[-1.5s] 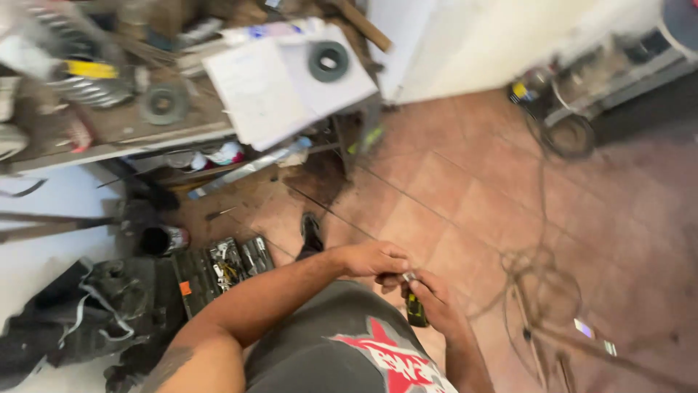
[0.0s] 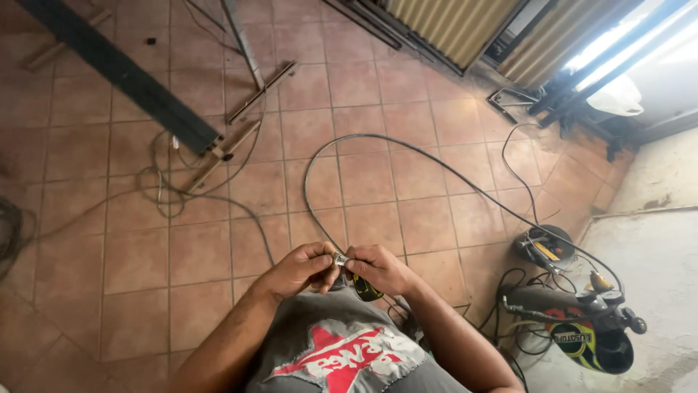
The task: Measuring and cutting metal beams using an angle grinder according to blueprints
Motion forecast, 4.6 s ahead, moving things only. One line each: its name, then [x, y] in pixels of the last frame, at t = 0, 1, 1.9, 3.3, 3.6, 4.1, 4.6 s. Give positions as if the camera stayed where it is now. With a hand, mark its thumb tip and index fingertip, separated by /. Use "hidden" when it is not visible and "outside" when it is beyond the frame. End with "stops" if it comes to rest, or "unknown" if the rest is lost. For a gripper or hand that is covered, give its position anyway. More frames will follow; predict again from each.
black and yellow tape measure: [363, 284] [435, 40] outside outside outside outside outside
left hand: [333, 257]/[332, 263] [435, 10]/[428, 21] outside outside outside outside outside
right hand: [344, 260]/[348, 276] [430, 28]/[424, 34] outside outside outside outside outside

